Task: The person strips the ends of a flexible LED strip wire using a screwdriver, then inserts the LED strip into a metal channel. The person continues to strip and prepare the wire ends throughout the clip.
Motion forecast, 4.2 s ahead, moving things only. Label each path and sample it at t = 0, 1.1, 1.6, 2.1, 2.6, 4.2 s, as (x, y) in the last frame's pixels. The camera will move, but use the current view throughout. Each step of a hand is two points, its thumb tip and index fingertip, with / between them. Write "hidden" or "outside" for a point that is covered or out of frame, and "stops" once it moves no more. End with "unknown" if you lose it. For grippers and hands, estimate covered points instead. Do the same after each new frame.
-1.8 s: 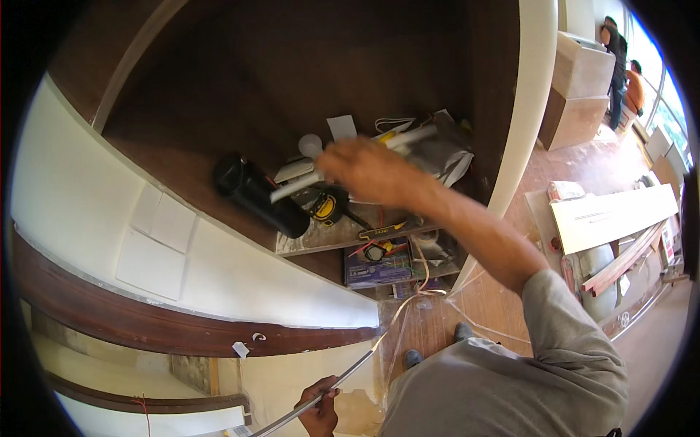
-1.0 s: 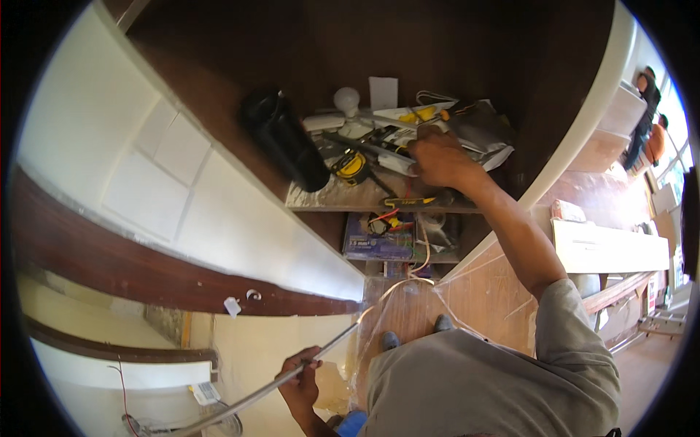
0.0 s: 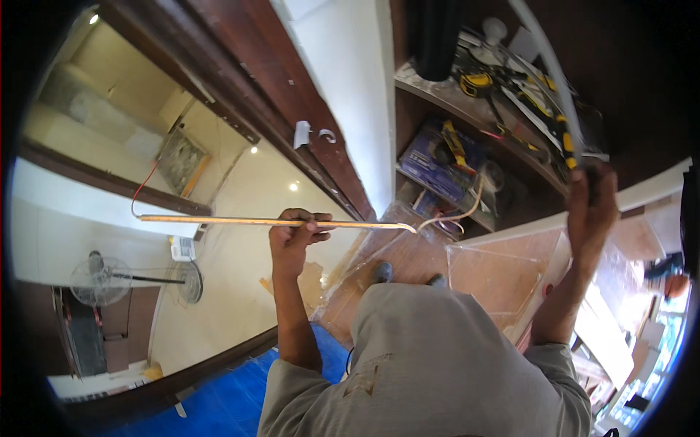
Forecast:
LED strip in long metal channel with red lead wire: (282, 222) (300, 211) (300, 239) (315, 250) (270, 268) (379, 280)
short aluminium channel: (560, 82) (291, 203) (341, 241) (349, 220) (368, 249) (396, 251)
left hand: (313, 220)/(312, 218) (383, 265)/(385, 258) (344, 243)/(343, 235) (331, 254)/(332, 239) (289, 265)/(288, 253) (359, 290)/(371, 276)
right hand: (578, 173)/(583, 164) (346, 236)/(352, 228) (310, 243)/(316, 239) (345, 233)/(350, 218) (385, 260)/(385, 247) (415, 256)/(410, 244)

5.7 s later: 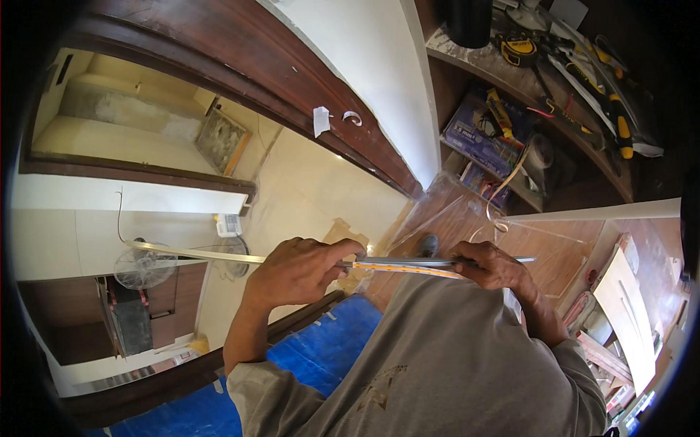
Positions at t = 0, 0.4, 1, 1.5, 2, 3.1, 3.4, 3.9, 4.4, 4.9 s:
LED strip in long metal channel with red lead wire: (363, 265) (368, 265) (380, 261) (429, 266) (429, 281) (415, 287) (417, 287) (419, 280) (416, 279) (345, 269)
short aluminium channel: (432, 261) (433, 263) (454, 255) (534, 249) (526, 286) (519, 278) (522, 272) (520, 261) (520, 258) (497, 291)
left hand: (338, 274)/(354, 252) (342, 271)/(357, 255) (364, 267)/(376, 252) (422, 273)/(427, 257) (420, 288)/(429, 275) (410, 293)/(419, 297) (412, 291)/(425, 293) (414, 288)/(427, 289) (408, 286)/(419, 280) (404, 272)/(415, 252)
right hand: (458, 269)/(457, 261) (456, 272)/(450, 262) (399, 264)/(402, 258) (450, 274)/(461, 259) (444, 292)/(459, 286) (428, 295)/(444, 294) (433, 292)/(448, 291) (433, 286)/(448, 284) (435, 285)/(447, 281) (429, 277)/(437, 268)

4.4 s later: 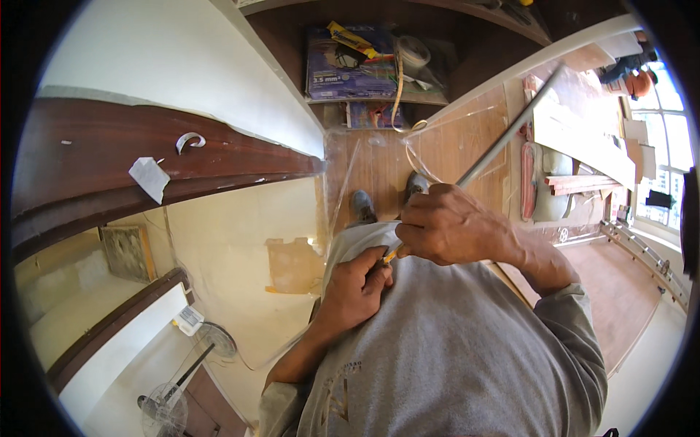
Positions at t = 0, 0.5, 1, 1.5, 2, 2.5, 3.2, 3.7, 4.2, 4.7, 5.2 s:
LED strip in long metal channel with red lead wire: (388, 258) (312, 303) (310, 315) (308, 308) (310, 316) (309, 323) (320, 316) (361, 237) (338, 306) (336, 305) (346, 282)
short aluminium channel: (481, 162) (481, 210) (467, 227) (456, 213) (459, 225) (462, 230) (468, 234) (471, 244) stops
left hand: (386, 269)/(390, 254) (371, 259)/(366, 233) (363, 252)/(357, 228) (364, 254)/(361, 232) (370, 252)/(362, 228) (371, 255)/(368, 234) (370, 251)/(367, 236) (369, 238)/(372, 231) (366, 224)/(371, 232) (363, 227)/(370, 227) (355, 226)/(366, 228)
right hand: (413, 251)/(422, 237) (400, 246)/(402, 232) (389, 242)/(392, 224) (398, 240)/(389, 204) (396, 244)/(388, 210) (397, 246)/(389, 216) (392, 247)/(392, 219) (396, 240)/(394, 216) (391, 231)/(387, 209) (386, 234)/(388, 221) (390, 237)/(390, 222)

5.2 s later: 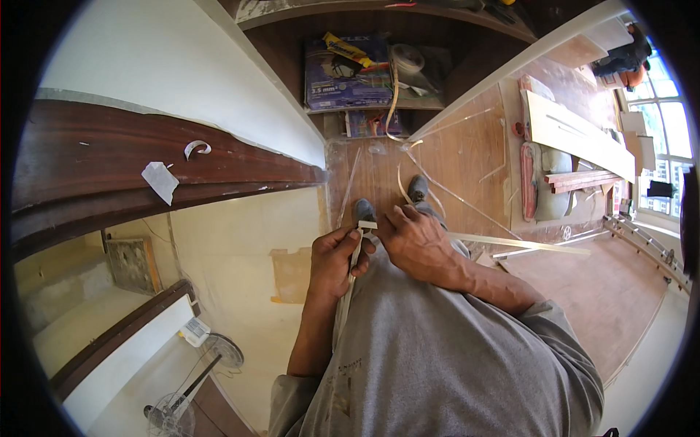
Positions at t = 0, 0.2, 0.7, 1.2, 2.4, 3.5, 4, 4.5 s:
LED strip in long metal channel with red lead wire: (350, 284) (352, 284) (354, 286) (355, 287) (351, 284) (339, 264) (340, 262) (330, 272)
short aluminium channel: (470, 238) (474, 240) (476, 242) (475, 238) (478, 235) (477, 206) (474, 208) (467, 199)
left hand: (357, 229)/(368, 231) (359, 228)/(370, 230) (363, 230)/(373, 231) (364, 235)/(375, 237) (363, 226)/(370, 227) (341, 201)/(348, 211) (347, 203)/(354, 211) (345, 191)/(353, 201)
right hand: (391, 238)/(391, 224) (393, 237)/(394, 223) (395, 238)/(396, 224) (397, 240)/(399, 227) (393, 235)/(393, 223) (369, 219)/(370, 212) (375, 220)/(373, 209) (376, 207)/(372, 183)

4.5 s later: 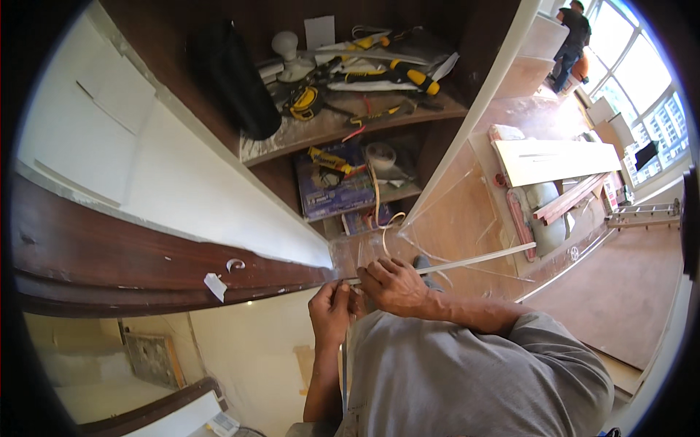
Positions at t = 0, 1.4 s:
LED strip in long metal channel with red lead wire: (345, 347) (389, 330)
short aluminium channel: (443, 267) (447, 241)
left hand: (345, 284)/(353, 290) (384, 333)/(394, 329)
right hand: (372, 291)/(365, 274) (402, 320)/(417, 308)

